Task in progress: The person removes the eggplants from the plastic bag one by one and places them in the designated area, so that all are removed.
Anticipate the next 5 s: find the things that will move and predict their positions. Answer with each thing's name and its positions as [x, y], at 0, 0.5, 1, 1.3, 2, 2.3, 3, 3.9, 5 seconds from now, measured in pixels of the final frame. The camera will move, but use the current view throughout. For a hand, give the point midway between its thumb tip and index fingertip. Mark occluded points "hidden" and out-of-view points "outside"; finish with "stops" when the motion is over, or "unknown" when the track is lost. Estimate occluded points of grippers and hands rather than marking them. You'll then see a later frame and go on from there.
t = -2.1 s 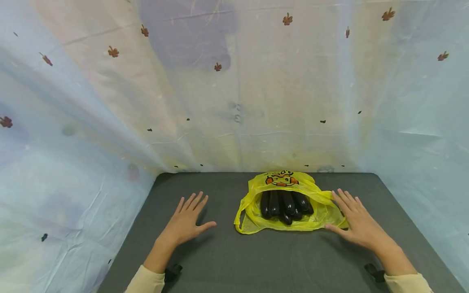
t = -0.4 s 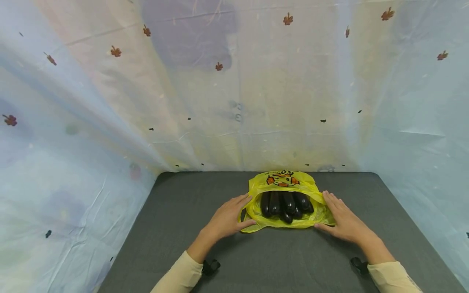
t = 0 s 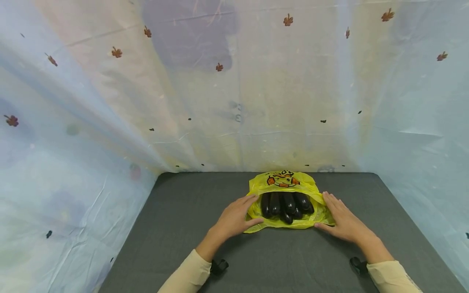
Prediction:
dark purple eggplant: [275, 203] [275, 203] [275, 203] [275, 203] [275, 203] [274, 203] [271, 204] [263, 207] [248, 199]
left hand: [258, 210] [267, 209] [272, 209] [273, 209] [274, 207] [273, 207] [267, 210] [257, 216] [240, 208]

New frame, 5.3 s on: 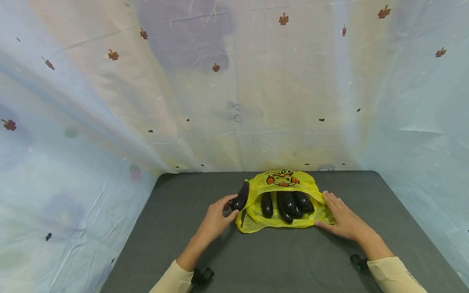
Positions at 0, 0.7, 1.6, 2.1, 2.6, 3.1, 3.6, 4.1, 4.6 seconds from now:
left hand: [235, 205] [234, 203] [235, 207] [234, 209] [233, 207] [237, 205] [248, 208] [257, 210] [264, 209]

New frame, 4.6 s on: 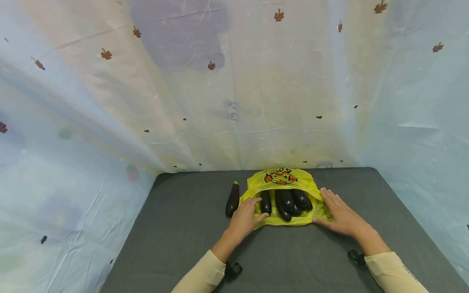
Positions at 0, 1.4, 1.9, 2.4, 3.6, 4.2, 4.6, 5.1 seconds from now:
dark purple eggplant: [265, 202] [265, 203] [265, 203] [263, 203] [255, 207] [252, 209] [247, 205] [243, 202]
left hand: [262, 207] [264, 206] [263, 205] [260, 206] [248, 214] [243, 217] [237, 214] [232, 212]

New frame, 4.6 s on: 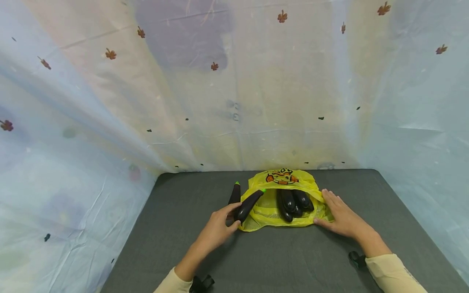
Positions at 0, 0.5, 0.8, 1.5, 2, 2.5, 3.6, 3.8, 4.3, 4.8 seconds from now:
dark purple eggplant: [248, 205] [245, 203] [240, 199] [229, 193] [225, 192] [224, 194] stops
left hand: [238, 214] [234, 212] [229, 209] [220, 202] [216, 200] [216, 200] [218, 204] stops

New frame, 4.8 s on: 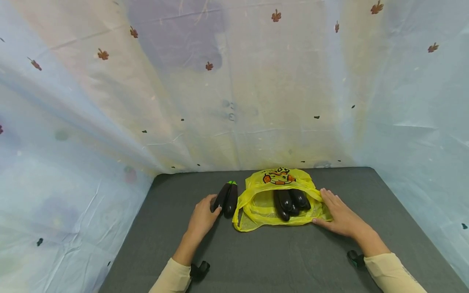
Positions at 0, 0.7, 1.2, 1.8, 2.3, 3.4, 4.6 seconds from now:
left hand: [216, 203] [231, 201] [246, 203] [260, 205] [270, 205] [284, 203] [284, 201]

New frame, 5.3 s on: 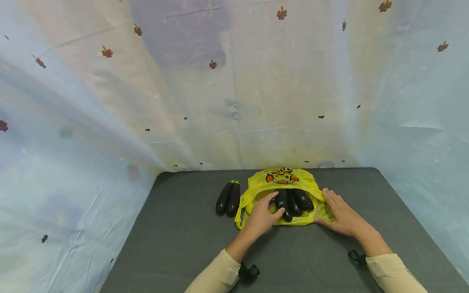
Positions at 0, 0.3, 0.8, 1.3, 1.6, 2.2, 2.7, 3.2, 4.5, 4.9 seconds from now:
dark purple eggplant: [281, 199] [277, 199] [272, 200] [267, 201] [263, 201] [253, 199] [244, 197] [233, 194] [213, 189] [214, 190]
left hand: [279, 201] [275, 201] [266, 201] [260, 203] [255, 204] [243, 205] [233, 202] [222, 198] [205, 192] [206, 195]

